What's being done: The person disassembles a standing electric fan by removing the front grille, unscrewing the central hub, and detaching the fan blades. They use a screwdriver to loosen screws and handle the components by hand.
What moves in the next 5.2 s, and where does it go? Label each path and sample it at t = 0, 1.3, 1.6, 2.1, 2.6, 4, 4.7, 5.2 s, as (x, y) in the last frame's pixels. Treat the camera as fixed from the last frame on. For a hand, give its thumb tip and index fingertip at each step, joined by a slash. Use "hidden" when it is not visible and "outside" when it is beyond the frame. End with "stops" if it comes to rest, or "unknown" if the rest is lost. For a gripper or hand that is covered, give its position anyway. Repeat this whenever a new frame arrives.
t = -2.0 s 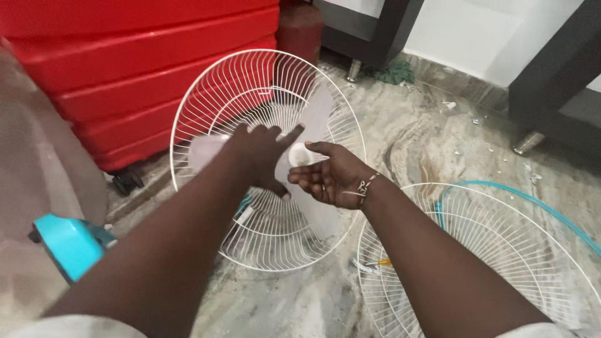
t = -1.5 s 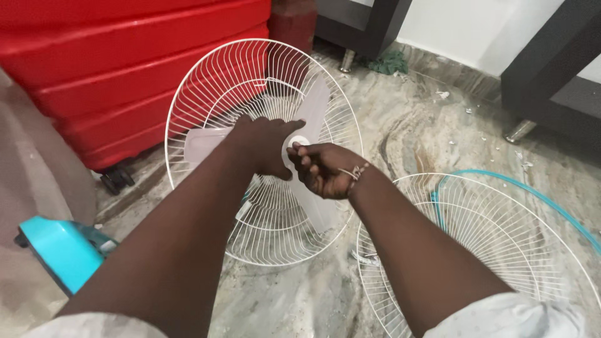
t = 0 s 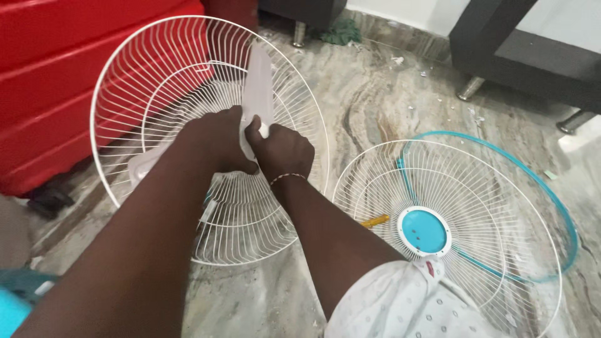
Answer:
white fan hub cap: (263, 131) (247, 127) (250, 125) (245, 124) (250, 134) (253, 133) stops
left hand: (251, 176)/(239, 116) (251, 157)/(244, 136) (253, 159)/(246, 135) (254, 158)/(252, 147) (251, 161)/(254, 154) (253, 162)/(249, 148) (250, 161)/(249, 143) (256, 162)/(254, 153)
right hand: (253, 118)/(270, 149) (248, 104)/(266, 137) (251, 110)/(260, 128) (248, 117)/(265, 127) (252, 130)/(268, 130) (249, 124)/(264, 130) (266, 117)/(275, 142) (253, 137)/(270, 124)

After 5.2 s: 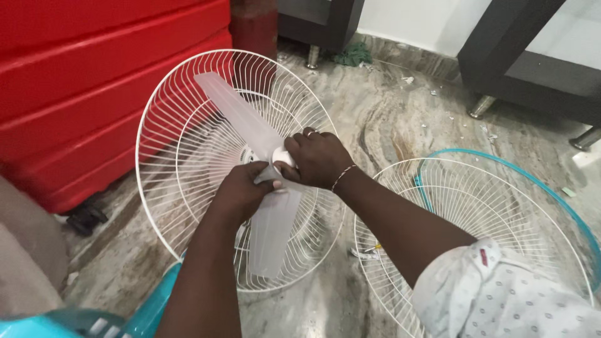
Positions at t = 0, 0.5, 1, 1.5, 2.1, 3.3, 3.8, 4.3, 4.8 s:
left hand: (281, 186)/(279, 176) (280, 186)/(275, 166) (275, 181)/(275, 171) (282, 186)/(276, 167) (277, 181)/(274, 168) (279, 182)/(276, 168) (263, 141)/(264, 160) (261, 146)/(264, 163) (259, 144)/(266, 157)
right hand: (280, 163)/(294, 149) (284, 150)/(296, 170) (280, 141)/(294, 168) (283, 153)/(300, 161) (270, 162)/(296, 153) (281, 156)/(298, 161) (279, 160)/(284, 144) (278, 146)/(296, 154) (276, 160)/(281, 146)

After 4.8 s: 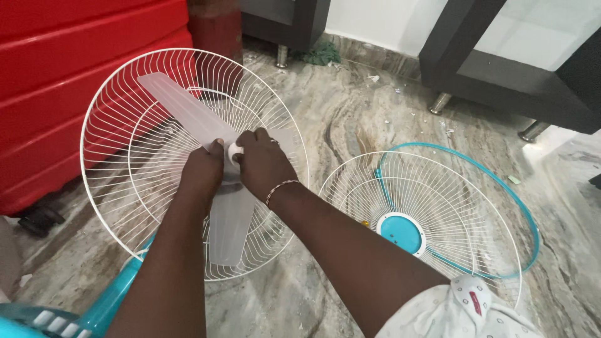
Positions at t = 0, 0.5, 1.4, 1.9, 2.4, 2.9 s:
left hand: (219, 141)/(228, 154) (221, 141)/(228, 156) (219, 141)/(228, 155) (219, 140)/(231, 150) (222, 151)/(201, 154) (241, 188)/(241, 142)
right hand: (235, 157)/(241, 143) (237, 160)/(239, 143) (230, 157)/(243, 144) (240, 162)/(239, 139) (239, 163)/(248, 148) (236, 164)/(251, 150)

